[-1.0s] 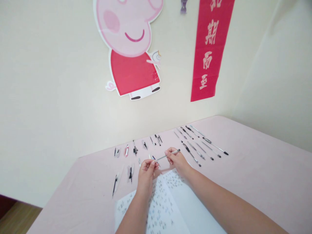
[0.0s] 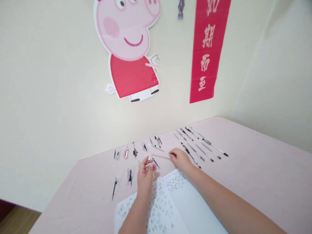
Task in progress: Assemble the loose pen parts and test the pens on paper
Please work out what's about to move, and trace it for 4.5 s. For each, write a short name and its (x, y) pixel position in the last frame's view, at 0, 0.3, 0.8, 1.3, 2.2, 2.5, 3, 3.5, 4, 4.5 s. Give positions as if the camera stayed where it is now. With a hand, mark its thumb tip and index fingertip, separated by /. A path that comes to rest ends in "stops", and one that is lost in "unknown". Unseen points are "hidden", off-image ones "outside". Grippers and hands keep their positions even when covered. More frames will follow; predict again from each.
slim gray pen with black end: (162, 157) (174, 145) (175, 148) (173, 143) (172, 140) stops
clear pen barrel with black grip: (157, 142) (157, 142) (157, 142) (157, 142) (157, 142) (157, 142) (157, 142) (157, 142) (157, 142) (162, 149)
left hand: (152, 163)/(149, 158) (161, 168)/(161, 166) (165, 174)/(169, 172) (166, 175)/(171, 176) stops
right hand: (171, 155)/(169, 156) (180, 150)/(181, 152) (179, 154)/(181, 155) (179, 148)/(179, 148) (177, 145)/(177, 145) (177, 145)/(177, 144) (171, 151)/(171, 150) (164, 146)/(164, 146) (157, 143)/(156, 138) (164, 151)/(161, 145)

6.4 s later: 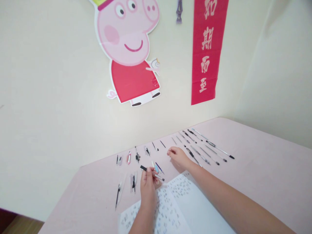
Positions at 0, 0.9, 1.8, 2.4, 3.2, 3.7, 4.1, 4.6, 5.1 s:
clear pen barrel with black grip: (153, 174) (154, 174) (158, 176) (159, 177) (159, 176) (157, 177) (158, 177) (160, 177) (157, 176)
black ink refill: (163, 144) (163, 145) (177, 149) (176, 151) (164, 166) (159, 171) (160, 171) (162, 172) (160, 171)
clear pen cap with black clip: hidden hidden hidden hidden (171, 155) (171, 155) (171, 155) (170, 155) (168, 162)
left hand: (150, 168)/(154, 169) (158, 170)/(160, 168) (162, 173)/(164, 169) (163, 174)/(165, 169) (164, 173)/(165, 168) (162, 172)/(163, 168) (163, 173)/(164, 169) (165, 173)/(166, 169) (163, 173)/(163, 168)
right hand: (168, 153)/(167, 155) (167, 151)/(167, 149) (168, 159)/(169, 159) (166, 161)/(168, 161) (163, 169)/(159, 168) (177, 157)/(171, 154) (171, 163)/(168, 156) (168, 164)/(166, 157) (169, 170)/(164, 169)

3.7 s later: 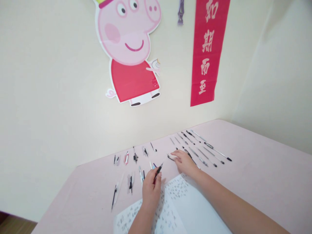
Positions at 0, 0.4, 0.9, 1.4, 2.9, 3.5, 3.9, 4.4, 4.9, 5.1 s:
clear pen cap with black clip: (171, 157) (171, 157) (169, 157) (166, 163) (170, 169) stops
right hand: (176, 158)/(169, 155) (169, 164)/(166, 157) (166, 166)/(164, 158) (167, 172)/(162, 170) (170, 159)/(168, 157) (176, 172)/(175, 172) (193, 185)/(191, 189) (177, 174)/(174, 175) (168, 159)/(170, 159) (166, 161)/(168, 160)

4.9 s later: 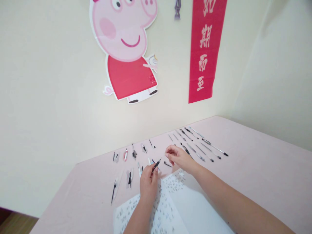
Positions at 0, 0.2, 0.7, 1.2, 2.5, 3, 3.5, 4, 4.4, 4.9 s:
small clear pen tip cone: (166, 154) (164, 155) (162, 159) (162, 161) (163, 164) stops
right hand: (165, 155)/(167, 155) (163, 156)/(165, 156) (161, 159)/(163, 158) (161, 161)/(162, 160) (163, 165)/(164, 166) (163, 163)/(167, 168) (164, 165)/(163, 166) (165, 165)/(164, 165) (163, 166)/(163, 164) (164, 165)/(166, 169)

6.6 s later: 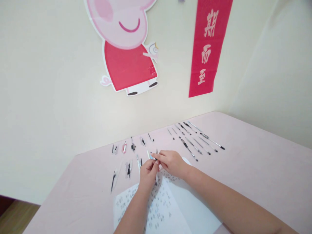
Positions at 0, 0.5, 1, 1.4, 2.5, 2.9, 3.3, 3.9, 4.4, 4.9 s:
clear pen barrel with black grip: (156, 168) (178, 152) (179, 164) (181, 169) (181, 171) (180, 170) (181, 171) (184, 168) (188, 176) (179, 167)
small clear pen tip cone: (157, 150) (167, 159) (174, 178) (173, 180) (173, 181) (173, 181) (173, 181) (173, 174) (174, 171) (174, 156)
left hand: (158, 161)/(159, 169) (161, 163)/(165, 168) (164, 167)/(167, 177) (165, 169)/(167, 179) (165, 168)/(167, 179) (165, 168)/(167, 179) (165, 168)/(167, 179) (165, 168)/(167, 179) (163, 166)/(166, 170) (162, 166)/(165, 166)
right hand: (160, 161)/(152, 158) (168, 159)/(166, 161) (174, 180)/(172, 179) (177, 183)/(173, 183) (177, 183)/(174, 184) (178, 183)/(175, 184) (179, 183)/(175, 185) (175, 176)/(172, 177) (175, 174)/(169, 174) (172, 162)/(167, 160)

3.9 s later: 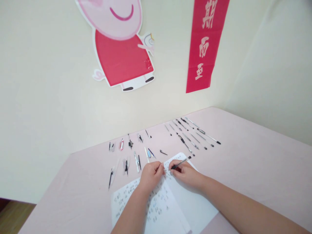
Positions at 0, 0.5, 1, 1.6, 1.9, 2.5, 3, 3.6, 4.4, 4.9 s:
clear pen barrel with black grip: (181, 163) (184, 171) (176, 162) (167, 155) (165, 157) (163, 165) (175, 151) (173, 148) (170, 149) (168, 149)
clear pen cap with black clip: (164, 153) (164, 153) (164, 153) (164, 153) (162, 152) (154, 155) (153, 156) (154, 156) stops
small clear pen tip cone: (170, 169) (171, 166) (171, 152) (168, 141) (166, 142) (160, 146) (161, 148) (160, 152) hidden hidden
left hand: (162, 164)/(165, 174) (161, 162)/(164, 166) (159, 162)/(162, 161) (158, 161)/(162, 160) (157, 160)/(160, 159) (154, 155)/(155, 157) (151, 154)/(153, 155) (152, 154)/(152, 155) (155, 155)/(154, 155) (155, 155)/(154, 156)
right hand: (172, 171)/(170, 172) (172, 169)/(166, 170) (169, 158)/(164, 156) (166, 154)/(162, 145) (166, 153)/(161, 147) (158, 159)/(153, 153) (165, 145)/(159, 147) (164, 146)/(164, 151) (161, 151)/(163, 152) (160, 150)/(163, 153)

